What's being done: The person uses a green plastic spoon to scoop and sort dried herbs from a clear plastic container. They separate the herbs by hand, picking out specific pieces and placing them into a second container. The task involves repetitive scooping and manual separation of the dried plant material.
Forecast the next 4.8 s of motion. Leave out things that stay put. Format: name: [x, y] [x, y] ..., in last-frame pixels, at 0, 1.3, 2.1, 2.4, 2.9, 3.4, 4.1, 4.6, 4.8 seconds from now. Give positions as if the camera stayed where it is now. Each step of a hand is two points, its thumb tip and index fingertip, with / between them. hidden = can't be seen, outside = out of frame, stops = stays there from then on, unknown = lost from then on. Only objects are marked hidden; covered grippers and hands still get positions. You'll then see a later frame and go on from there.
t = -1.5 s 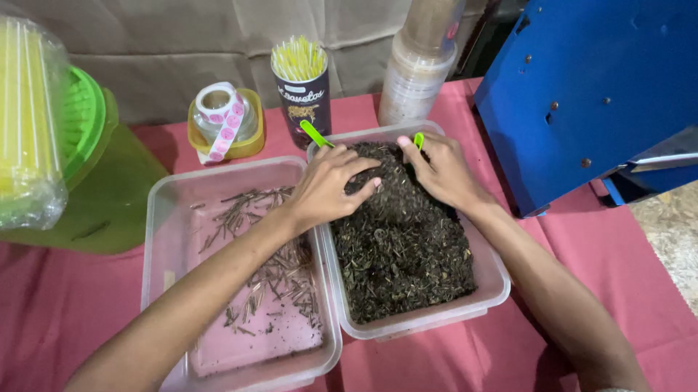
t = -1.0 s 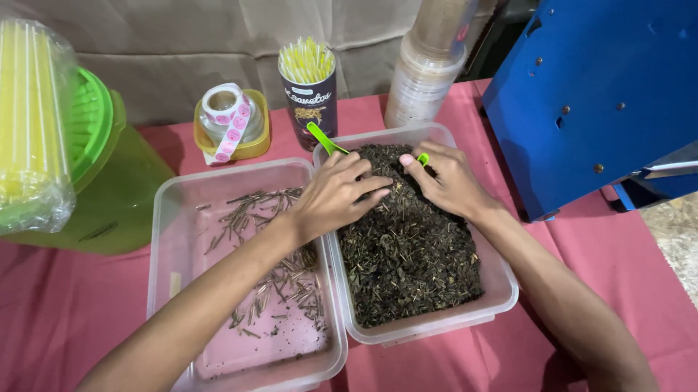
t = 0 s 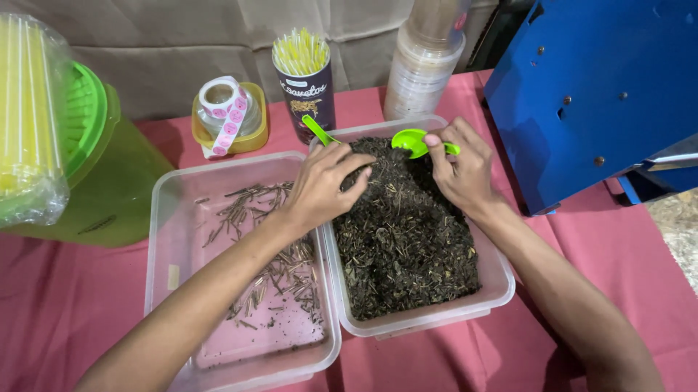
green plastic spoon: [419, 143] [436, 167] [433, 179] [429, 185] [427, 178] [433, 177] [432, 184] [427, 184] [426, 181]
left hand: [368, 172]/[373, 164] [383, 199]/[387, 192] [363, 196]/[407, 181] [364, 199]/[399, 183] [355, 194]/[407, 192] [352, 192]/[407, 199] [358, 195]/[403, 200] [355, 195]/[401, 199] [354, 196]/[407, 200]
right hand: [429, 134]/[428, 145] [452, 127]/[447, 162] [435, 127]/[437, 168] [422, 133]/[428, 172] [425, 128]/[426, 166] [445, 142]/[454, 181] [440, 136]/[444, 177] [430, 130]/[430, 171] [429, 129]/[425, 167]

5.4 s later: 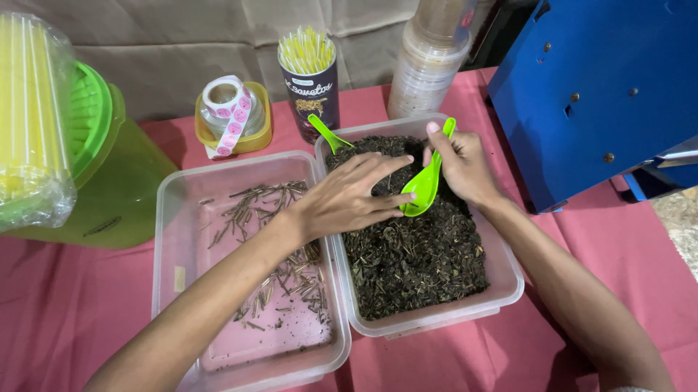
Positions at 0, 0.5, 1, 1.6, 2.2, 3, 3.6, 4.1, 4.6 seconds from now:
green plastic spoon: [428, 179] [426, 175] [419, 173] [305, 182] [362, 157] [429, 155] [424, 134] [392, 155] [439, 126]
left hand: [399, 216]/[415, 200] [397, 216]/[405, 204] [386, 216]/[394, 205] [278, 217]/[283, 211] [302, 227]/[308, 224] [383, 199]/[388, 182] [368, 173]/[374, 166] [366, 166]/[366, 162] [373, 180]/[378, 175]
right hand: [429, 127]/[423, 164] [434, 126]/[423, 158] [434, 120]/[419, 153] [317, 151]/[311, 172] [364, 132]/[378, 150] [441, 105]/[434, 142] [446, 103]/[435, 125] [391, 165]/[399, 165] [443, 121]/[447, 124]

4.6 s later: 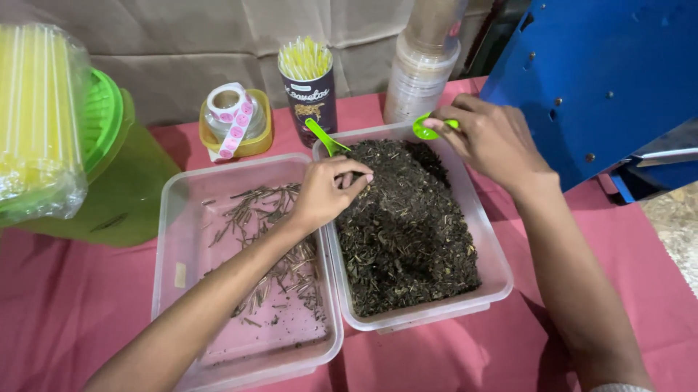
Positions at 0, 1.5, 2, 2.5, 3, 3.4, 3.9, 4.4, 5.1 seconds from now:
green plastic spoon: [429, 127] [442, 165] [439, 160] [428, 160] [398, 160] [398, 164] [397, 172] [398, 171] [412, 174]
left hand: [367, 179]/[371, 174] [374, 191]/[386, 181] [375, 190]/[386, 181] [376, 193]/[384, 181] [371, 183]/[376, 170] [362, 183]/[373, 169] [371, 182]/[368, 173] [366, 171]/[369, 175] [365, 171]/[364, 171]
right hand: [432, 123]/[436, 126] [436, 134]/[444, 161] [435, 135]/[447, 159] [426, 124]/[431, 154] [408, 125]/[400, 148] [409, 131]/[400, 151] [410, 141]/[400, 161] [413, 140]/[405, 163] [417, 200]/[415, 181]

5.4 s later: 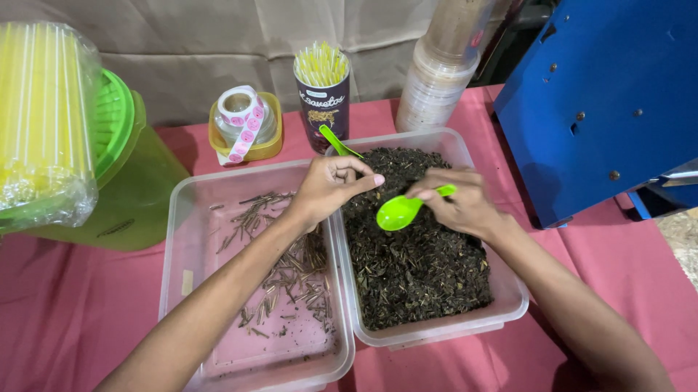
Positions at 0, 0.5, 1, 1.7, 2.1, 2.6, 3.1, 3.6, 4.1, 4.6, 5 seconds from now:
green plastic spoon: [408, 208] [421, 180] [425, 162] [410, 165] [389, 186] [316, 237] [381, 207] [412, 211] [378, 191] [434, 204] [437, 227]
left hand: [379, 180]/[376, 177] [377, 179]/[378, 176] [386, 199]/[386, 195] [382, 197]/[382, 194] [359, 221]/[357, 214] [291, 268]/[294, 241] [356, 197]/[358, 194] [354, 184]/[343, 194] [349, 173]/[330, 195] [341, 192]/[332, 193] [360, 196]/[361, 189]
right hand: [418, 192]/[408, 197] [418, 158]/[437, 177] [441, 135]/[434, 158] [425, 131]/[416, 156] [386, 152]/[401, 179] [302, 209]/[316, 224] [394, 209]/[380, 202] [430, 213]/[413, 195] [385, 190]/[369, 184] [441, 208]/[423, 189] [436, 236]/[423, 214]

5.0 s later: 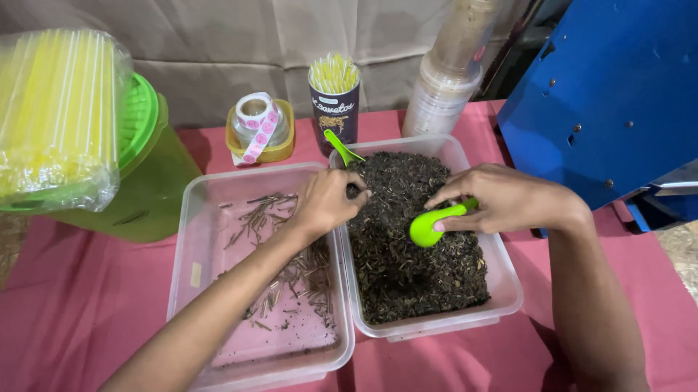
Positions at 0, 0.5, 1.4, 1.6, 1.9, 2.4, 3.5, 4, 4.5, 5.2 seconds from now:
green plastic spoon: [437, 223] [441, 208] [382, 207] [360, 211] [341, 223] [382, 253] [447, 198] [452, 212] [440, 207] [456, 154]
left hand: [366, 196]/[366, 189] [368, 198]/[367, 194] [354, 212]/[362, 207] [319, 230]/[331, 227] [306, 238]/[316, 234] [372, 200]/[375, 197] [365, 181]/[372, 178] stops
right hand: [437, 231]/[425, 212] [451, 225]/[428, 195] [389, 203]/[383, 203] [371, 203]/[365, 206] [359, 215]/[330, 192] [399, 259]/[383, 264] [455, 203]/[448, 196] [453, 215]/[448, 209] [443, 218]/[430, 204] [466, 155]/[474, 164]

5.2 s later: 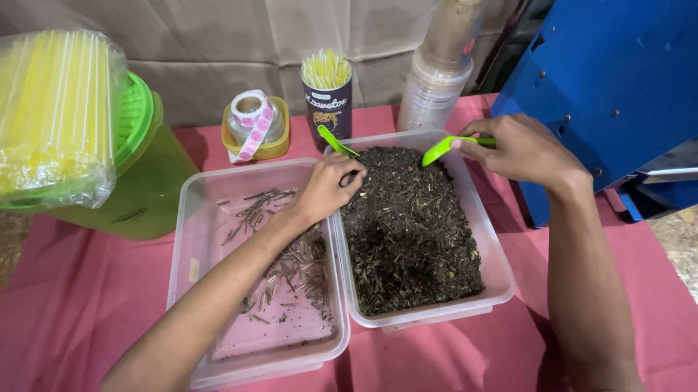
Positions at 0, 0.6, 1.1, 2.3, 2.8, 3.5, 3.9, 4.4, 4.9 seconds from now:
green plastic spoon: [447, 146] [421, 160] [410, 164] [445, 155] [451, 138] [422, 158] [433, 140] [419, 144] [415, 153]
left hand: [361, 176]/[367, 175] [353, 163]/[361, 158] [343, 184]/[341, 182] [357, 180]/[364, 178] [363, 177]/[368, 157] [370, 179]/[375, 170] stops
right hand: [457, 147]/[465, 155] [430, 155]/[431, 160] [424, 158]/[423, 155] [455, 153]/[453, 145] [455, 135]/[456, 130] [423, 147]/[427, 150] [437, 141]/[435, 135] [417, 157]/[421, 154] [421, 143]/[420, 147]

